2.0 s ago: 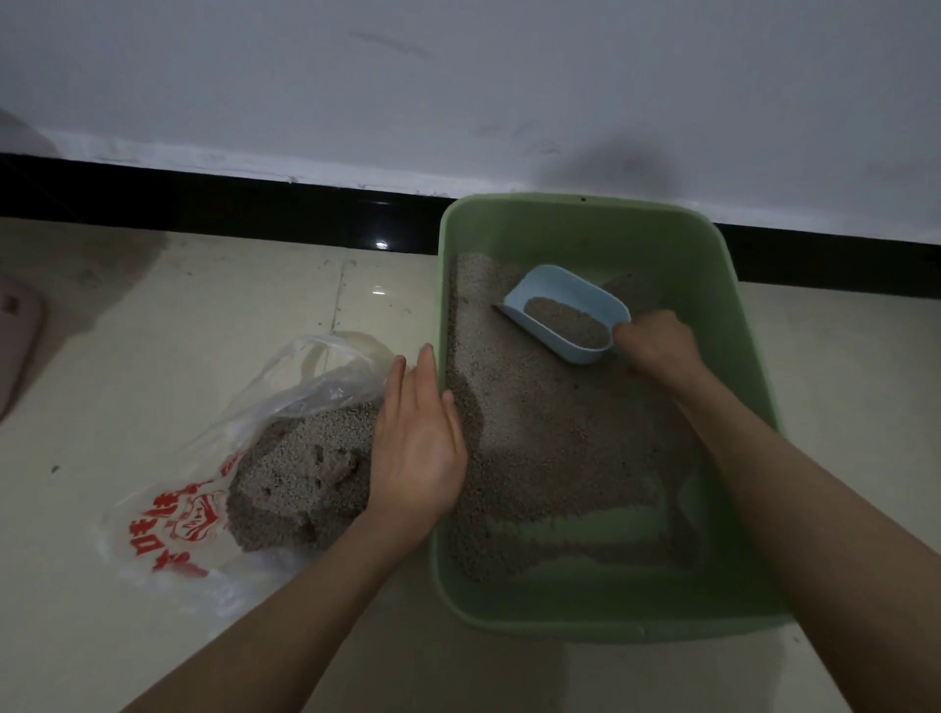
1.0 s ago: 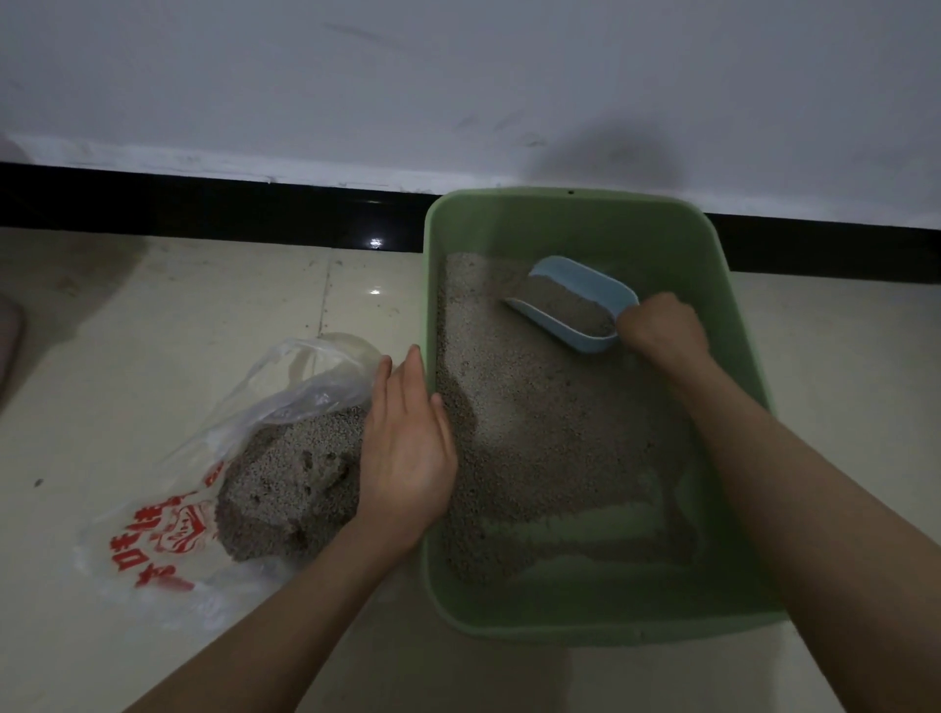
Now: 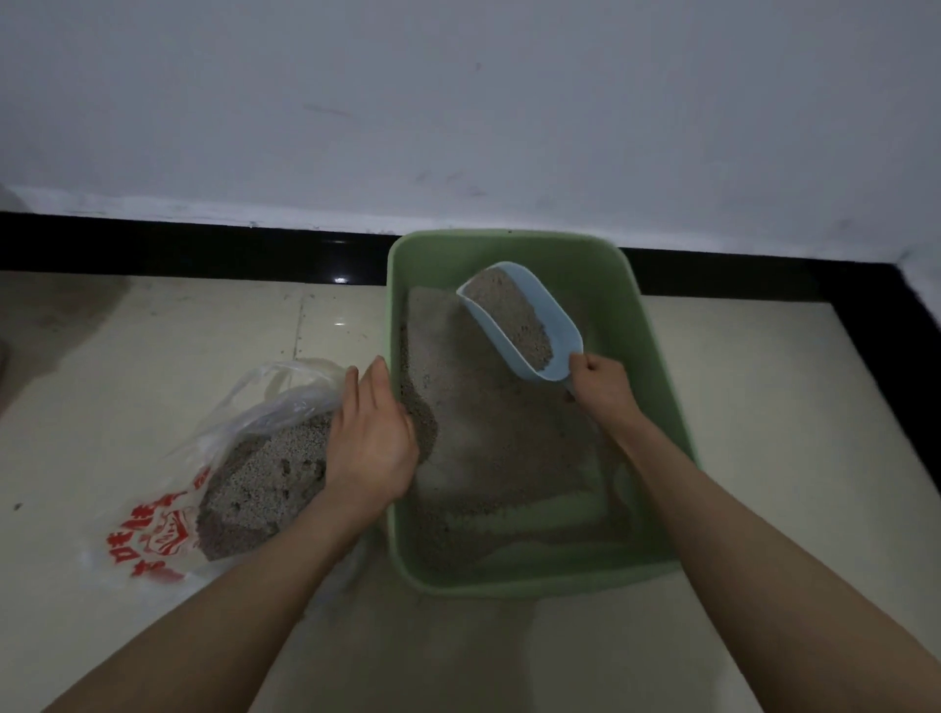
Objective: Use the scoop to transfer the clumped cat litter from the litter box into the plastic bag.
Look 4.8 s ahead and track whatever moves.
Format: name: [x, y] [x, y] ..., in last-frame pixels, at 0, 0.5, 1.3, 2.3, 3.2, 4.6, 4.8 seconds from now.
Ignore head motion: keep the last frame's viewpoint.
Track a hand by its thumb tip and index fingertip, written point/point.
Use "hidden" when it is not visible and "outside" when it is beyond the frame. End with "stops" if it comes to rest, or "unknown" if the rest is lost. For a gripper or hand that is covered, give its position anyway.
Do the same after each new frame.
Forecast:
light blue plastic litter scoop: [526, 325] [480, 393] [274, 491] [473, 428] [549, 398] [481, 373] [463, 360]
clear plastic bag with red print: [247, 485] [247, 485] [248, 528] [237, 491] stops
left hand: [397, 401]/[371, 354] [237, 469]/[224, 413] [153, 447]/[158, 464] [396, 428]/[373, 386] [394, 429]/[380, 391] [395, 432]/[375, 390] [395, 430]/[373, 388]
right hand: [570, 353]/[566, 381] [543, 410]/[535, 453] [330, 455]/[364, 471] [501, 434]/[499, 451] [573, 389]/[599, 423] [510, 385]/[509, 405] [489, 373]/[486, 395]

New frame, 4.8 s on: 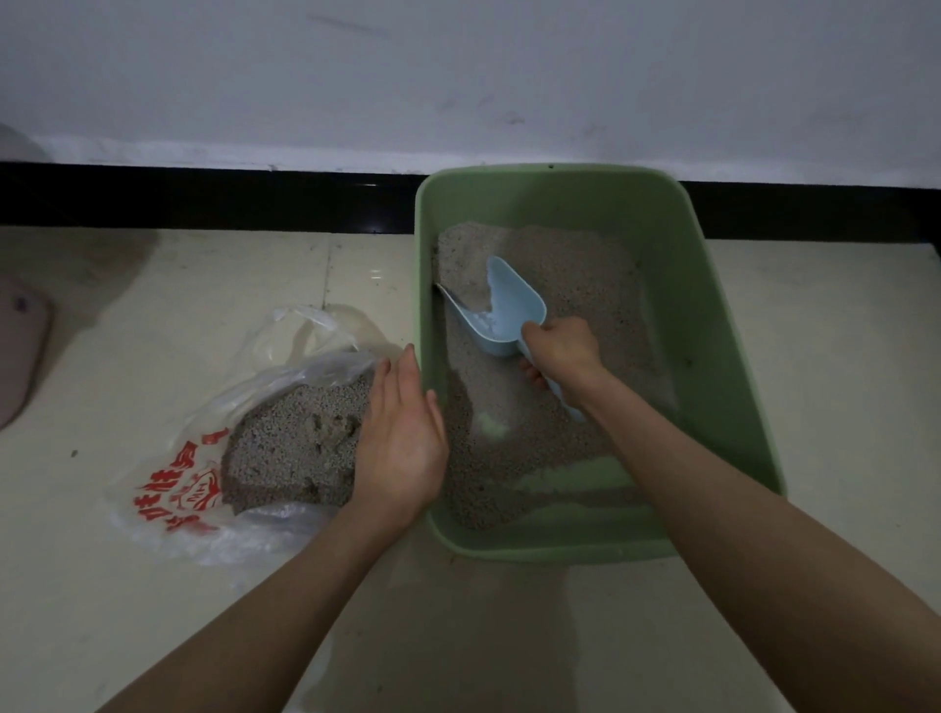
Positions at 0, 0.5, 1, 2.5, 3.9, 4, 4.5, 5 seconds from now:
light blue plastic litter scoop: [498, 312] [496, 300] [486, 275] [482, 268] [593, 322] [587, 341] [398, 444] [331, 436]
clear plastic bag with red print: [272, 444] [272, 444] [272, 444] [272, 444] [272, 444] [272, 444] [308, 463] [306, 463]
left hand: [427, 386]/[403, 342] [425, 389]/[404, 345] [428, 389]/[408, 344] [429, 388]/[409, 343] [427, 394]/[404, 348] [380, 416]/[376, 366] [213, 407]/[209, 407] [200, 406]/[209, 409]
right hand: [527, 326]/[523, 350] [527, 316]/[521, 340] [512, 307]/[501, 322] [501, 311]/[487, 319] [642, 377]/[635, 391] [641, 395]/[632, 410] [484, 427]/[504, 475] [387, 420]/[390, 398]

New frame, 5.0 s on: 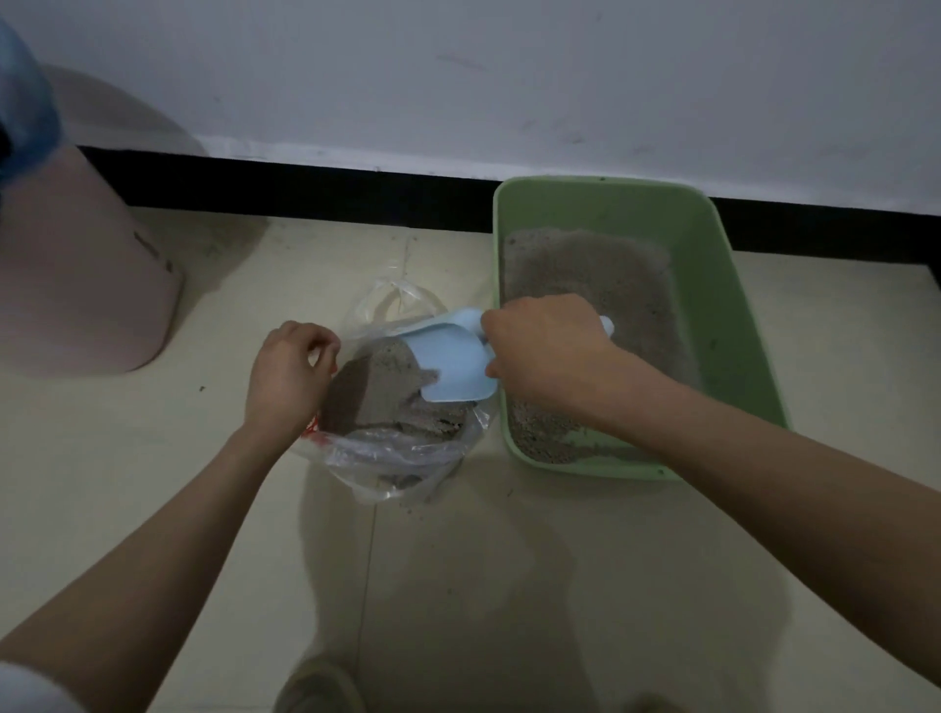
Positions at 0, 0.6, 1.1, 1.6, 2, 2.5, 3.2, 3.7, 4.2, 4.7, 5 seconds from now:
light blue plastic litter scoop: [448, 357] [634, 334] [649, 349] [664, 310] [637, 295] [563, 348] [611, 323] [617, 299] [544, 269] [548, 260] [566, 264]
clear plastic bag with red print: [394, 404] [376, 385] stops
left hand: [327, 344]/[332, 348] [483, 355]/[473, 335] [498, 365]/[479, 336] [497, 366]/[477, 336] [498, 367]/[480, 339] [501, 366]/[483, 338] [500, 367]/[483, 342] [499, 367]/[481, 338] stops
right hand: [492, 346]/[492, 333] [677, 338]/[688, 371] [689, 358]/[692, 348] [701, 327]/[705, 329] [674, 314]/[675, 314] [605, 357]/[605, 359] [647, 337]/[651, 331] [650, 323]/[655, 342] [555, 289]/[556, 305] [556, 296]/[546, 308] [582, 312]/[572, 320]

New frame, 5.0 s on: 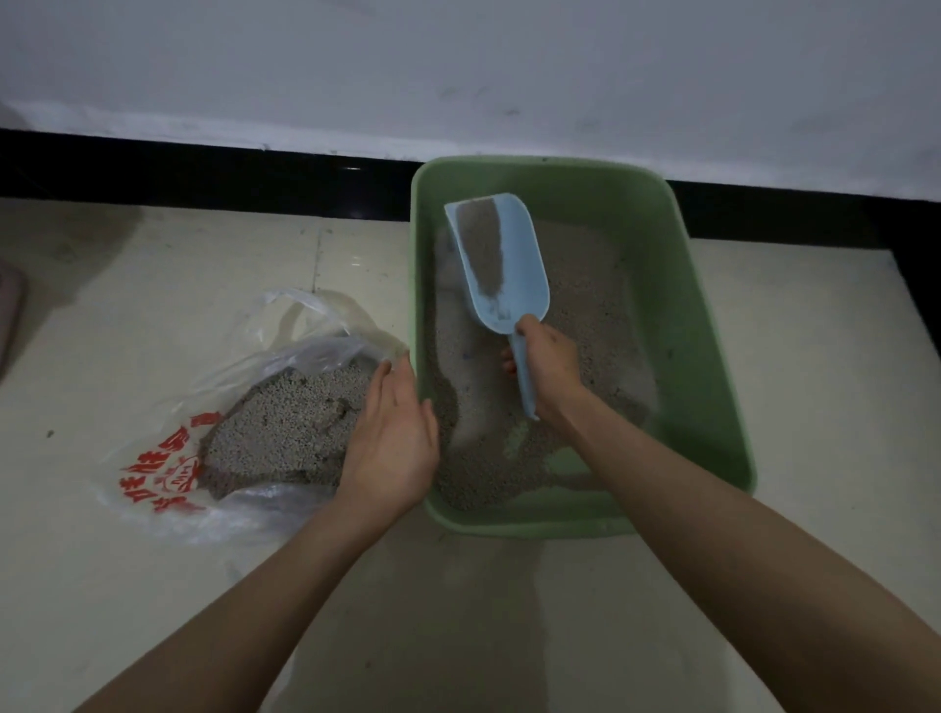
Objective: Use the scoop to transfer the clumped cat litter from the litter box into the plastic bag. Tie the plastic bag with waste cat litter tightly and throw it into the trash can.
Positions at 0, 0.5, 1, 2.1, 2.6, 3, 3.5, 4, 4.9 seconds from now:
light blue plastic litter scoop: [500, 266] [555, 313] [365, 410] [853, 369] [769, 478] stops
clear plastic bag with red print: [265, 429] [265, 429] [293, 447] [281, 440] [281, 440] [281, 440] [281, 440] [276, 439] [30, 508]
left hand: [423, 396]/[403, 353] [425, 393]/[399, 346] [169, 465]/[111, 416] [486, 500]/[466, 422] [492, 502]/[463, 429] [501, 522]/[474, 423] [215, 362]/[192, 309] [291, 317]/[284, 324] outside
right hand: [520, 324]/[509, 333] [585, 378]/[581, 395] [425, 383]/[480, 420] [831, 439]/[908, 415] [758, 523]/[800, 515] [799, 448]/[844, 415] [327, 494]/[347, 509] [290, 533]/[283, 532] [199, 165]/[181, 239]

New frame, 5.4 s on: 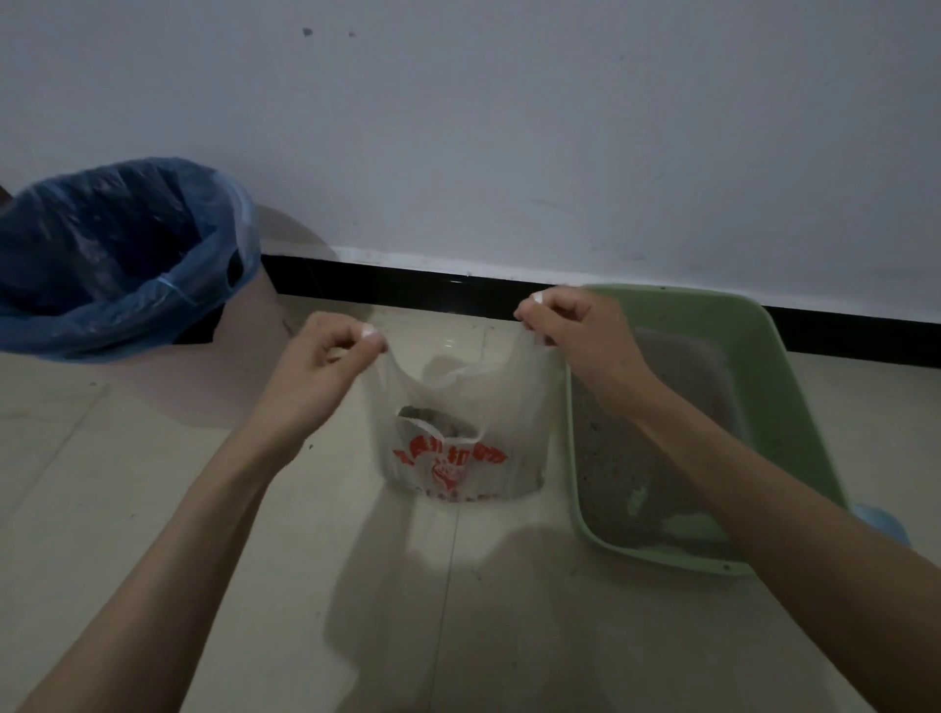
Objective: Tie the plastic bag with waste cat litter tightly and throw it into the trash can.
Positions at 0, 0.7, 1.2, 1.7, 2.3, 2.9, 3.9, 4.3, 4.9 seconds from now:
clear plastic bag with red print: [457, 431] [482, 443] [451, 449] [450, 453] [451, 462] [456, 457] [459, 464] [465, 470] [453, 468]
left hand: [382, 332]/[388, 345] [515, 347]/[505, 374] [434, 328]/[432, 344] [450, 330]/[485, 334] [402, 362]/[446, 344] [430, 404]/[428, 398] [457, 376]/[469, 405] [412, 377]/[430, 388] [369, 402]/[362, 412]
right hand: [521, 299]/[528, 326] [503, 306]/[491, 313] [464, 373]/[449, 394] [410, 416]/[408, 393] [409, 401]/[417, 428] [469, 375]/[455, 401] [486, 394]/[476, 389] [502, 389]/[514, 392] [526, 401]/[543, 402]

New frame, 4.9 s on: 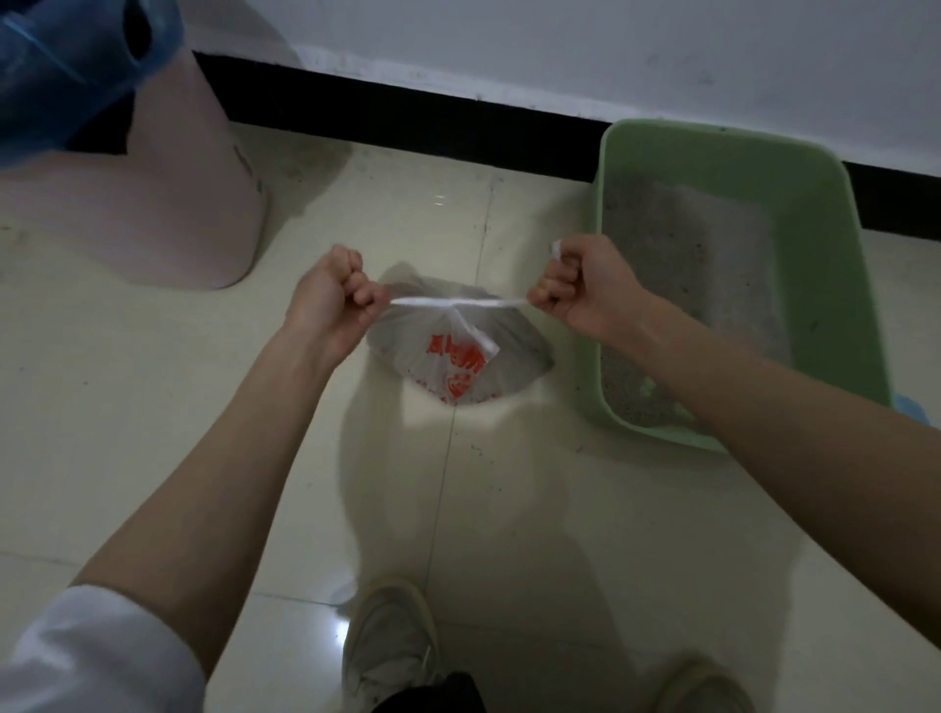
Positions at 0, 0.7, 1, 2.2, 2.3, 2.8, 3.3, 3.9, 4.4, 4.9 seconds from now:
left hand: [355, 259]/[347, 268] [362, 272]/[380, 288] [500, 276]/[502, 249] [408, 256]/[416, 274] [419, 281]/[441, 291] [461, 305]/[470, 289] [455, 293]/[455, 305] [459, 292]/[460, 300] [425, 305]/[428, 315] [457, 328]/[455, 313]
right hand: [551, 263]/[577, 262] [541, 267]/[541, 274] [495, 207]/[491, 214] [459, 274]/[446, 295] [455, 287]/[446, 295] [463, 302]/[458, 300] [464, 281]/[469, 273] [468, 290]/[459, 283] [501, 331]/[500, 335] [524, 351]/[509, 282]

